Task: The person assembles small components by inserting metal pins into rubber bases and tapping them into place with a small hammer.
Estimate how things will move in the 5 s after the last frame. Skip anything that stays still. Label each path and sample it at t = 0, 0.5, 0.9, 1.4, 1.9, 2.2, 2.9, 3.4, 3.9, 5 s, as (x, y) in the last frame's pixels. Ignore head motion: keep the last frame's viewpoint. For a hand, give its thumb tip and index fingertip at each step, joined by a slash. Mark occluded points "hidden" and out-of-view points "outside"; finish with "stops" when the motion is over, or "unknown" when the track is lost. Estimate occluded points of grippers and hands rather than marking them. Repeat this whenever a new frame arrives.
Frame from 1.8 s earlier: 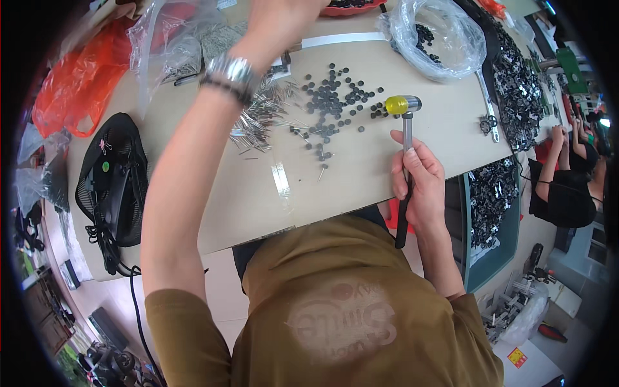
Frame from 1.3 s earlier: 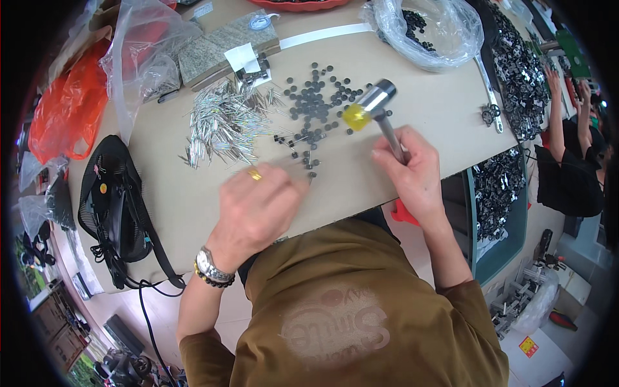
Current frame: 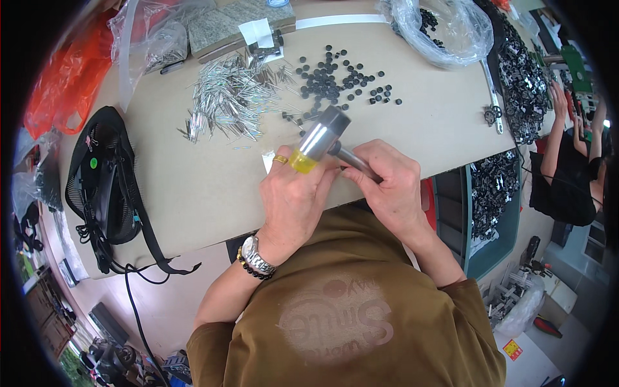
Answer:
small hammer with yellow and black head: (352, 160) (342, 168) (341, 172) (346, 169) (355, 161) (349, 167) (347, 167) (387, 178) (410, 141) (412, 88)
left hand: (332, 169)/(330, 167) (329, 176)/(327, 170) (331, 178)/(329, 172) (329, 178)/(330, 169) (329, 175)/(333, 168) (329, 175)/(333, 168) (330, 175)/(328, 174) (323, 171)/(326, 168) (321, 164)/(322, 161) (305, 161)/(293, 145)
right hand: (346, 172)/(352, 161) (345, 171)/(346, 163) (344, 174)/(345, 168) (345, 174)/(349, 169) (347, 176)/(349, 165) (348, 177)/(349, 167) (347, 177)/(345, 163) (392, 189)/(392, 160) (410, 163)/(401, 141) (408, 103)/(411, 97)

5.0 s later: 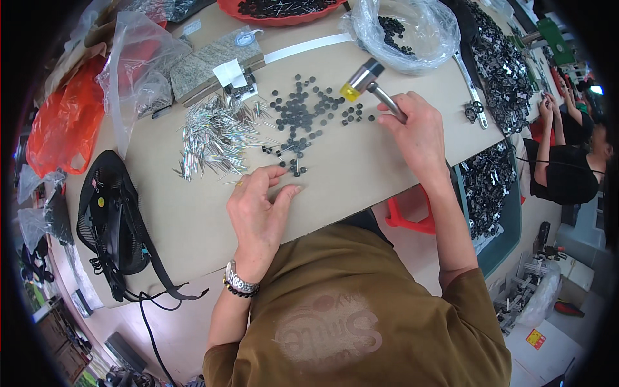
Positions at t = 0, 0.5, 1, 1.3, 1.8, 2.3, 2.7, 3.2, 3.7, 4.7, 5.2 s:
small hammer with yellow and black head: (386, 101) (385, 120) (357, 156) (356, 160) (340, 176) (343, 182) (344, 181) (340, 194) (301, 200) (342, 202) (332, 197)
metal pin with black rubber base: hidden hidden (292, 184) (302, 190) (321, 200) (323, 202) (323, 202) hidden hidden hidden hidden
black rubber disc: hidden hidden (345, 172) (345, 177) (327, 197) (328, 200) (328, 199) hidden hidden hidden hidden
left hand: (292, 187)/(278, 173) (308, 177)/(290, 167) (286, 185)/(282, 179) (278, 192)/(276, 192) (313, 205)/(313, 202) (314, 207)/(315, 203) (314, 210)/(313, 206) (313, 209)/(313, 201) (298, 209)/(296, 203) (295, 204)/(292, 199) (294, 201)/(290, 199)
right hand: (384, 117)/(386, 110) (377, 136)/(382, 129) (347, 178)/(347, 170) (346, 182)/(345, 176) (329, 199)/(329, 192) (325, 204)/(328, 195) (326, 204)/(327, 196) (323, 207)/(330, 192) (305, 202)/(310, 194) (351, 205)/(338, 179) (354, 205)/(332, 181)

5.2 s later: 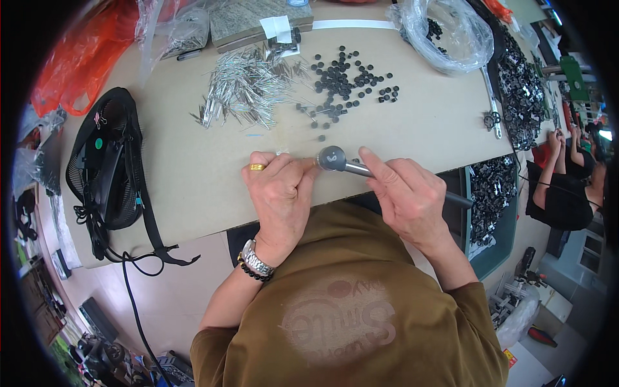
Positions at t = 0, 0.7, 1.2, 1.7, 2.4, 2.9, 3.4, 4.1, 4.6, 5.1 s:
small hammer with yellow and black head: (360, 169) (431, 119) (432, 113) (442, 122) stops
left hand: (314, 171)/(312, 167) outside (328, 165)/(333, 156) (321, 168)/(325, 168) (345, 164)/(341, 162) (343, 163)/(341, 160) (339, 163)/(340, 162) (317, 189)/(328, 176) (322, 185)/(332, 175) (340, 177)/(339, 177)
right hand: (376, 183)/(363, 153) (432, 133)/(436, 118) (433, 125)/(436, 108) (433, 138)/(438, 117) (454, 137)/(456, 124) (451, 139)/(453, 127) (452, 142)/(454, 132) (406, 159)/(403, 143) (389, 107)/(392, 100) (402, 130)/(401, 115)

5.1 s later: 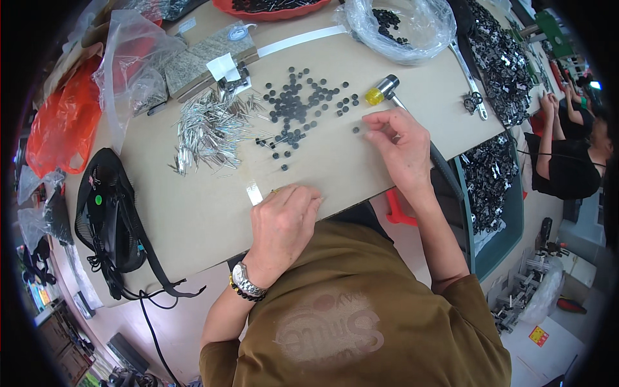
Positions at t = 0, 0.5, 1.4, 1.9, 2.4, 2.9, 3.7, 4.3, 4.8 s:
metal pin with black rubber base: hidden (323, 191) hidden hidden hidden hidden hidden hidden (284, 185)
black rubber disc: hidden (329, 175) (324, 185) (321, 191) (323, 192) (321, 192) hidden hidden (286, 183)
left hand: (314, 197)/(313, 199) (316, 192)/(312, 193) (315, 196)/(312, 196) (315, 196)/(311, 195) (315, 195)/(312, 195) (315, 196)/(313, 194) (315, 196)/(312, 195) (317, 196)/(314, 193) (283, 184)/(280, 183)
right hand: (372, 136)/(368, 121) (332, 178)/(332, 170) (322, 198)/(326, 194) (324, 198)/(326, 196) (327, 196)/(328, 195) (325, 197)/(325, 196) (325, 198)/(325, 186) (324, 201)/(325, 189) (412, 125)/(418, 111)

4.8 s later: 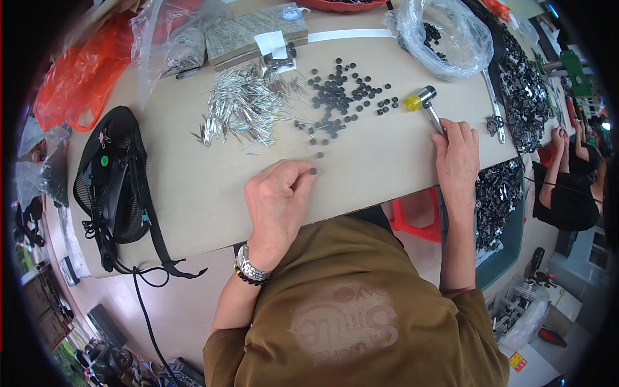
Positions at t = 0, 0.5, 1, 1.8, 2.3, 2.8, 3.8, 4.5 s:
small hammer with yellow and black head: (437, 121) (356, 174) (343, 163) (431, 132) (433, 134) stops
metal pin with black rubber base: (311, 173) hidden hidden (294, 121) (299, 122) hidden hidden hidden
left hand: (310, 172)/(307, 171) (302, 170)/(302, 165) (308, 166)/(297, 165) (293, 115)/(297, 121) (298, 117)/(302, 122) (272, 68)/(266, 67) (270, 77)/(265, 73) (267, 79)/(258, 79)
right hand: (437, 136)/(445, 124) (384, 185)/(364, 162) (373, 175)/(353, 154) (425, 144)/(423, 130) (427, 146)/(423, 131) (426, 149)/(422, 135) (427, 151)/(423, 137) (428, 152)/(426, 140)

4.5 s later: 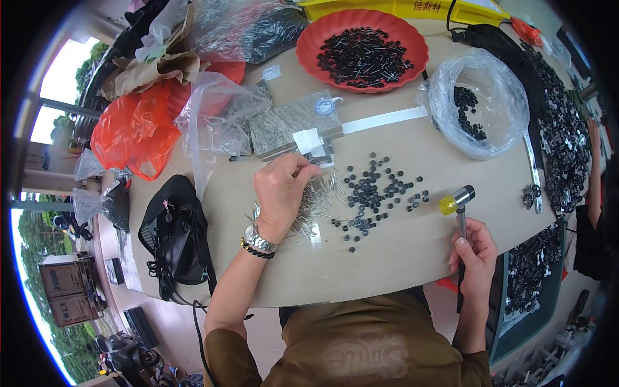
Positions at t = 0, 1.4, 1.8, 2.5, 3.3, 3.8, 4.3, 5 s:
small hammer with yellow and black head: (462, 226) (468, 233) (468, 233) (466, 229) (462, 226) (462, 227) (405, 269) (379, 269)
metal pin with black rubber base: hidden hidden (317, 163) (315, 158) (320, 210) (323, 250) (345, 258) hidden
left hand: (312, 166)/(304, 166) (311, 179)/(298, 178) (313, 169)/(301, 170) (312, 171)/(314, 164) (314, 162)/(311, 159) (312, 244)/(324, 246) (341, 257)/(339, 258) (339, 258)/(339, 256)
right hand: (459, 237)/(459, 223) (463, 241)/(464, 229) (463, 241)/(464, 228) (460, 239)/(463, 224) (458, 236)/(458, 222) (455, 239)/(458, 221) (408, 274)/(405, 260) (397, 274)/(380, 265)

